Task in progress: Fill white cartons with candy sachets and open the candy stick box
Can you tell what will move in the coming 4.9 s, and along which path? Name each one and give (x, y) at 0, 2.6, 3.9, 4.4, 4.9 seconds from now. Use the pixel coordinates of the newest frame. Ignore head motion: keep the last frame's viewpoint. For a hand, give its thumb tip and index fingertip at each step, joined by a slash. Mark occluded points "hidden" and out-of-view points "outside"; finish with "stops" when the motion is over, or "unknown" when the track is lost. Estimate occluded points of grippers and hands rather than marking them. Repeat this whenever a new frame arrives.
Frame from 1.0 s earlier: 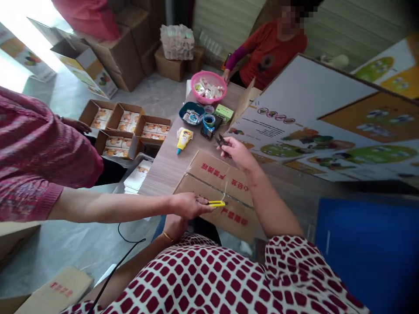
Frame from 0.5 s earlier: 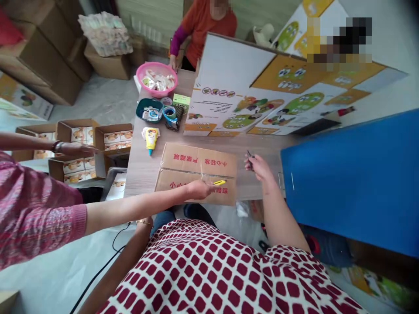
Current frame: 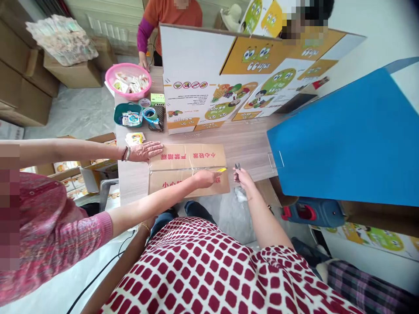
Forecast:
small black snips: (238, 170) (159, 137) stops
right hand: (236, 170)/(233, 169) (164, 128)/(166, 131) (191, 176)/(196, 172) (189, 182)/(195, 175) (204, 159)/(204, 163)

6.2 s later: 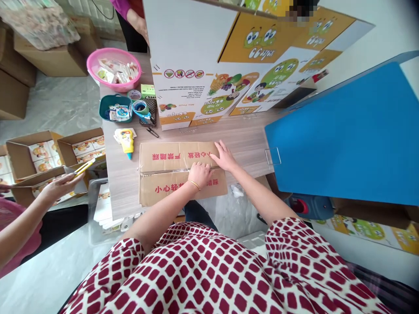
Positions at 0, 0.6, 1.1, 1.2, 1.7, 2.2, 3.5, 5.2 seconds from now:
clear plastic bag of candy sticks: hidden (190, 184) (190, 184) (190, 184) (190, 184) (190, 184) (181, 179) (188, 176)
left hand: (213, 171)/(207, 170) (221, 200)/(220, 200) (222, 208)/(219, 208) (222, 208)/(219, 209) (216, 208)/(217, 207) (213, 206)/(216, 203) (164, 169)/(165, 173) (167, 161)/(172, 165)
right hand: (211, 156)/(215, 144) (206, 150)/(208, 139) (207, 168)/(201, 155) (207, 167)/(199, 155) (212, 160)/(205, 148) (212, 139)/(209, 134) (193, 195)/(183, 193) (196, 167)/(194, 161)

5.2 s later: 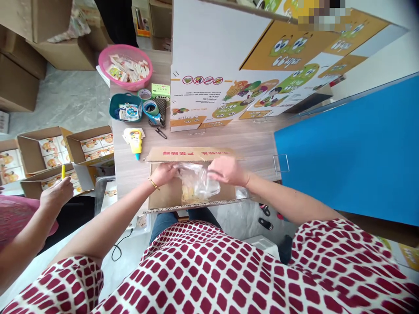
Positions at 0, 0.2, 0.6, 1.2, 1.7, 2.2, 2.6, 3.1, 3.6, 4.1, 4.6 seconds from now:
clear plastic bag of candy sticks: (198, 182) (197, 181) (197, 178) (185, 177) (184, 177) (184, 181) (180, 178) (188, 179) (188, 185) (189, 184) (186, 184)
left hand: (178, 167)/(182, 170) (179, 163)/(181, 170) (182, 183)/(183, 178) (161, 197)/(152, 200) (159, 182)/(154, 168) (165, 162)/(168, 160) (159, 152)/(163, 157) (185, 182)/(186, 166) (175, 182)/(172, 186) (186, 186)/(185, 186) (186, 181)/(184, 181)
right hand: (209, 176)/(206, 169) (208, 187)/(203, 168) (192, 153)/(188, 153) (192, 156)/(191, 154) (192, 151)/(192, 152) (205, 181)/(201, 183) (187, 178)/(187, 167) (185, 201)/(184, 200) (209, 176)/(207, 171) (196, 184)/(196, 182) (202, 190)/(198, 169)

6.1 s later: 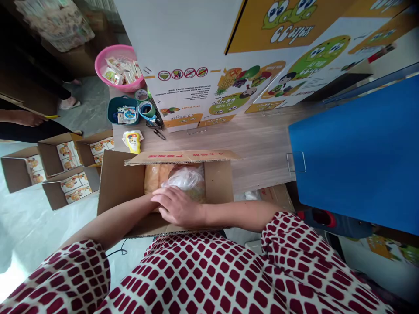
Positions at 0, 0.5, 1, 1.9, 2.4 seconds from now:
right hand: (166, 205)/(160, 201) (179, 190)/(170, 183) (186, 179)/(187, 185) (205, 155)/(205, 146) (194, 130)/(200, 137)

